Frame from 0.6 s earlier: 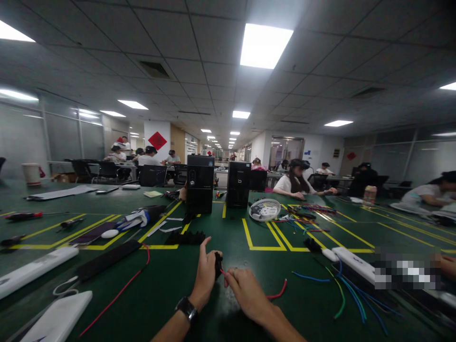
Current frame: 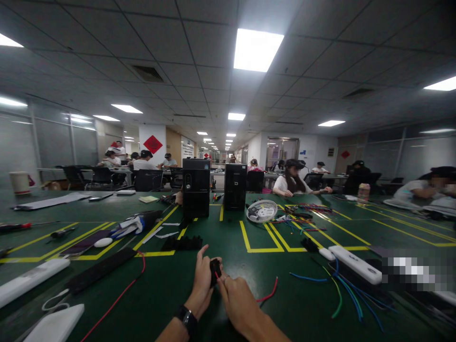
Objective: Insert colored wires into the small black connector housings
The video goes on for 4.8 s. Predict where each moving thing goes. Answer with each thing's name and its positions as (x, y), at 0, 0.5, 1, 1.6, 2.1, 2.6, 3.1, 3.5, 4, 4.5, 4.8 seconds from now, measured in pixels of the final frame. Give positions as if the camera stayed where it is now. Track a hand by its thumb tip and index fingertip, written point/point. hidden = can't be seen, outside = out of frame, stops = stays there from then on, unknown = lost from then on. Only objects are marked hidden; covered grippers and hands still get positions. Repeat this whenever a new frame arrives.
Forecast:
small black connector housing: (215, 271) (214, 266) (215, 268) (214, 268) (212, 263) (214, 266) (215, 267) (212, 271) (223, 266) (212, 242) (210, 241)
short red wire: (265, 298) (263, 302) (262, 302) (263, 304) (264, 302) (267, 303) (258, 307) (267, 294) (273, 274) (247, 249) (244, 247)
left hand: (212, 256)/(208, 245) (212, 253)/(207, 241) (214, 255)/(208, 243) (215, 255)/(209, 243) (211, 253)/(208, 242) (211, 254)/(210, 244) (213, 255)/(210, 245) (209, 252)/(210, 249) (205, 250)/(208, 249) (245, 286)/(248, 283) (247, 285)/(248, 280)
right hand: (216, 281)/(213, 287) (220, 277)/(215, 288) (219, 282)/(215, 291) (221, 277)/(217, 289) (221, 276)/(219, 286) (223, 276)/(219, 290) (216, 284)/(214, 295) (230, 267)/(227, 277) (225, 272)/(228, 261) (211, 245)/(213, 237) (210, 243)/(212, 234)

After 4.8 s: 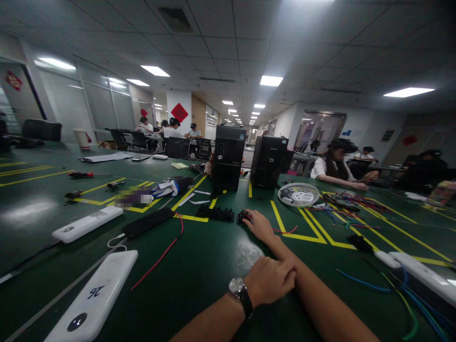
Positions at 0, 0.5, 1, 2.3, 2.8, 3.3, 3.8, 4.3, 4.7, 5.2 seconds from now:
short red wire: (282, 232) (277, 229) (277, 228) (172, 236) (185, 236) stops
small black connector housing: (360, 243) (360, 243) (360, 243) (360, 243) (338, 235) (318, 229) (258, 247) (259, 242) (255, 237) (256, 237)
blue wire: (363, 283) (363, 283) (363, 283) (363, 283) (363, 283) hidden hidden hidden hidden (311, 261)
right hand: (244, 219)/(245, 210) (241, 218)/(242, 209) (241, 218)/(242, 209) (174, 204)/(180, 207) (322, 252)/(321, 243) (323, 239)/(324, 232) (355, 250)/(350, 251) (423, 257)/(420, 257) (316, 221)/(306, 222) (272, 246)/(272, 263)

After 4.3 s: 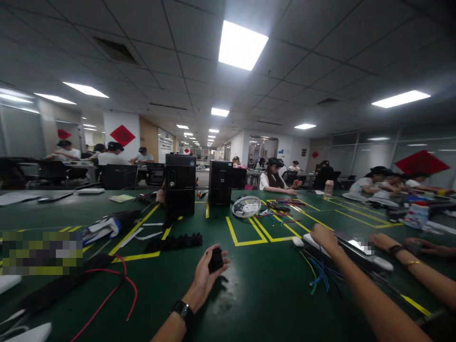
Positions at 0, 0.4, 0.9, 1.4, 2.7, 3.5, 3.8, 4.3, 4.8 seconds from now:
small black connector housing: (215, 259) (211, 254) (211, 254) (214, 254) (214, 257) (212, 260) (215, 261) (213, 262) (204, 265)
blue wire: hidden hidden (250, 259) (251, 260) (254, 264) (255, 269) (256, 271) (256, 271) (247, 267)
left hand: (214, 250)/(217, 246) (208, 244)/(211, 240) (206, 244)/(212, 238) (208, 245)/(215, 239) (213, 253)/(217, 242) (215, 254)/(216, 246) (214, 254)/(217, 250) (211, 251)/(214, 250) (204, 251)/(207, 248)
right hand: (311, 232)/(311, 233) (246, 225)/(241, 228) (218, 256)/(220, 272) (219, 258)/(222, 274) (218, 261)/(221, 283) unknown

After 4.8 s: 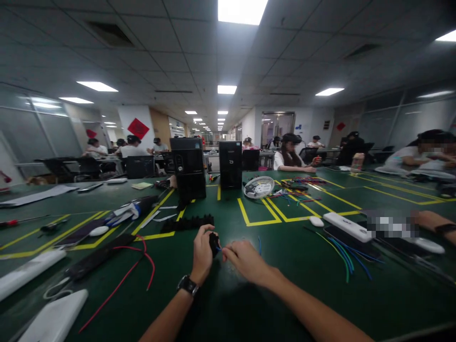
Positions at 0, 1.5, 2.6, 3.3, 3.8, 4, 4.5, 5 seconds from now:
small black connector housing: (214, 244) (220, 241) (220, 248) (226, 220) (222, 216) stops
blue wire: (259, 247) (264, 250) (266, 248) (256, 217) (249, 212) stops
row of black connector housings: (190, 224) (190, 224) (190, 224) (190, 224) (200, 218) stops
left hand: (214, 231)/(217, 228) (215, 230)/(211, 224) (215, 230)/(218, 228) (186, 231)/(194, 220) (189, 229)/(193, 222) stops
right hand: (225, 249)/(225, 263) (227, 243)/(226, 258) (224, 255)/(226, 234) (228, 222)/(226, 213) (223, 219)/(221, 209) stops

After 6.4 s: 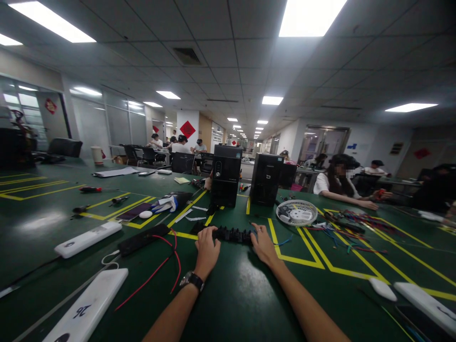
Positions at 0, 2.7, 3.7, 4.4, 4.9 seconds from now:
small black connector housing: (249, 237) (274, 246) hidden hidden hidden
blue wire: (281, 243) (141, 270) stops
row of black connector housings: (227, 235) (248, 241) (330, 262) (326, 260) (326, 260)
small black connector housing: hidden hidden (290, 254) (256, 272) (242, 255)
green-yellow wire: (392, 316) (392, 316) outside outside (292, 268)
left hand: (215, 240)/(217, 230) (212, 220)/(208, 218) (295, 263)/(288, 241) (263, 289)/(258, 253) (252, 270)/(240, 247)
right hand: (253, 234)/(252, 224) (268, 286)/(261, 268) (398, 324)/(393, 318) (293, 271)/(288, 267) (280, 259)/(274, 249)

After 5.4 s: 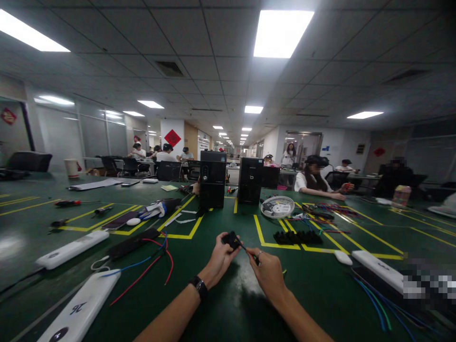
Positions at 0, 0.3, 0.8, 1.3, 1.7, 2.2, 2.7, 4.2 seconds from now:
small black connector housing: (231, 240) (231, 240) (229, 238) (230, 238) (232, 241) (227, 249) (230, 252) (226, 251)
green-yellow wire: (283, 273) (283, 264) (279, 285) (278, 279) (276, 278) (271, 276) (272, 279) (279, 289)
left hand: (232, 249)/(226, 233) (233, 247)/(227, 233) (235, 242)/(227, 233) (233, 241)/(226, 229) (230, 236)/(228, 228) (224, 231)/(231, 234) (228, 242)/(234, 240) (224, 238)/(226, 231)
right hand: (250, 253)/(245, 250) (249, 257)/(245, 256) (241, 264)/(235, 261) (239, 264)/(235, 259) (240, 259)/(237, 263) (238, 260)/(235, 271) (233, 262)/(236, 279) (231, 264)/(229, 279)

